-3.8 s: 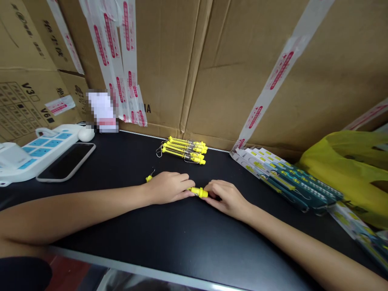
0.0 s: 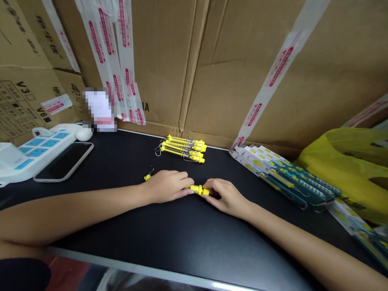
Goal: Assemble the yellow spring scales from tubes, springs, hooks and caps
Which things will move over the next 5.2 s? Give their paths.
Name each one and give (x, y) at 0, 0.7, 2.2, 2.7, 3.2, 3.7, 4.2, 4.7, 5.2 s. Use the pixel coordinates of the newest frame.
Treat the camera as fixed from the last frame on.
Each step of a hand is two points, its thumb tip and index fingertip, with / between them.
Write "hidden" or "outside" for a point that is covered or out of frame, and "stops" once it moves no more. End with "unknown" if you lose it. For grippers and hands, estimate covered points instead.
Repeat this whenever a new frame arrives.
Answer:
small yellow adjusting nut: (206, 192) (213, 180) stops
metal wire loop handle: hidden hidden (192, 191) (196, 184) (197, 188) (197, 192) (196, 191) (198, 204) (200, 200)
yellow tube end cap: (197, 189) (197, 189) (200, 181) (200, 177) (201, 180) (200, 182) (200, 180) (201, 191) (201, 188)
right hand: (204, 195)/(205, 193) (207, 179)/(215, 184) (199, 195)/(195, 192) (196, 196)/(191, 187) (197, 196)/(193, 195) (197, 200)/(200, 205) (199, 197)/(199, 203) (202, 194)/(198, 195) (200, 192)/(196, 194)

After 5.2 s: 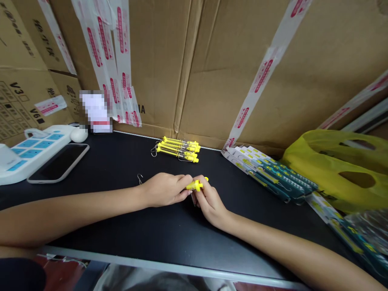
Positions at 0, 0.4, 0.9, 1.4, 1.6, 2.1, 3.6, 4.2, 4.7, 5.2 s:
yellow spring scale with hook: (173, 188) (173, 189) (170, 188) (171, 192) (171, 191) (170, 192) (171, 191) (166, 181) (166, 192) (166, 191)
metal wire loop handle: (195, 197) (193, 196) (193, 194) (196, 190) (196, 188) (196, 190) (197, 192) (200, 198) (171, 168) (161, 161)
yellow tube end cap: (195, 186) (194, 185) (192, 181) (192, 177) (192, 178) (192, 178) (192, 182) (187, 177) (190, 192) (190, 191)
left hand: (188, 191)/(185, 187) (187, 190)/(185, 186) (189, 186)/(184, 185) (194, 183)/(183, 188) (192, 183)/(184, 188) (192, 182)/(183, 188) (192, 187)/(184, 191) (185, 183)/(176, 182) (186, 196)/(180, 189) (185, 195)/(178, 186)
right hand: (194, 189)/(191, 191) (193, 187)/(193, 195) (192, 184)/(192, 190) (192, 179)/(191, 182) (190, 178)/(191, 181) (190, 179)/(190, 182) (192, 183)/(192, 183) (191, 189)/(191, 190) (174, 164)/(174, 166) (196, 172)/(196, 172)

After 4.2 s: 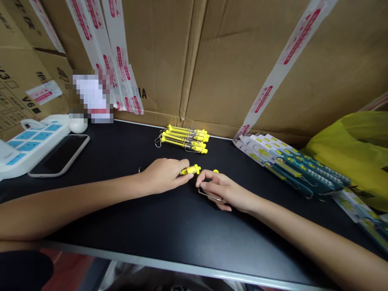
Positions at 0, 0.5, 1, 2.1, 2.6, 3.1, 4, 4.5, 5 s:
yellow spring scale with hook: (171, 174) (171, 186) (171, 184) (165, 167) (170, 173) (173, 171) (173, 171) (169, 169) (169, 170)
small yellow adjusting nut: (216, 171) hidden hidden (211, 160) (210, 164) stops
metal wire loop handle: (210, 196) (177, 160) (166, 152) stops
yellow tube end cap: (194, 170) (197, 186) (196, 185) (188, 170) (194, 173) (197, 173) (201, 172) (205, 169) (217, 156)
left hand: (192, 177)/(183, 175) (193, 190)/(187, 183) (192, 189)/(184, 180) (183, 174)/(178, 169) (189, 178)/(183, 172) (191, 178)/(183, 173) (188, 176)/(182, 171) stops
right hand: (199, 184)/(199, 185) (180, 156)/(180, 157) (204, 164)/(204, 163) (207, 160)/(205, 160) (206, 166)/(204, 166) (197, 180)/(200, 175) (204, 176)/(204, 172) (204, 173)/(198, 168) (216, 158)/(216, 152)

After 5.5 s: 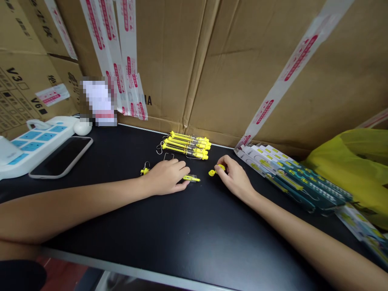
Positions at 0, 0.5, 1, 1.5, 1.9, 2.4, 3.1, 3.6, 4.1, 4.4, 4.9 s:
yellow spring scale with hook: (171, 175) (171, 176) (171, 176) (170, 176) (171, 176) (171, 176) (175, 178) (175, 175) (176, 176) (176, 176) (181, 173)
clear plastic tube: (173, 175) (173, 176) (173, 176) (172, 176) (173, 176) (172, 176) (176, 178) (183, 176) (184, 177) (188, 177) (213, 163)
left hand: (188, 181)/(183, 176) (189, 182)/(184, 178) (189, 182)/(184, 178) (189, 182)/(184, 178) (189, 182)/(183, 179) (189, 182)/(183, 178) (191, 186)/(190, 181) (178, 179)/(177, 177) (181, 183)/(179, 176) (180, 182)/(177, 176) (179, 179)/(177, 173)
right hand: (217, 166)/(219, 168) (202, 185)/(200, 177) (204, 183)/(202, 180) (208, 178)/(212, 178) (213, 176)/(216, 179) (213, 174)/(215, 176) (198, 190)/(199, 181) (205, 182)/(206, 180) (206, 184)/(211, 183) (211, 179)/(214, 178) (232, 158)/(233, 159)

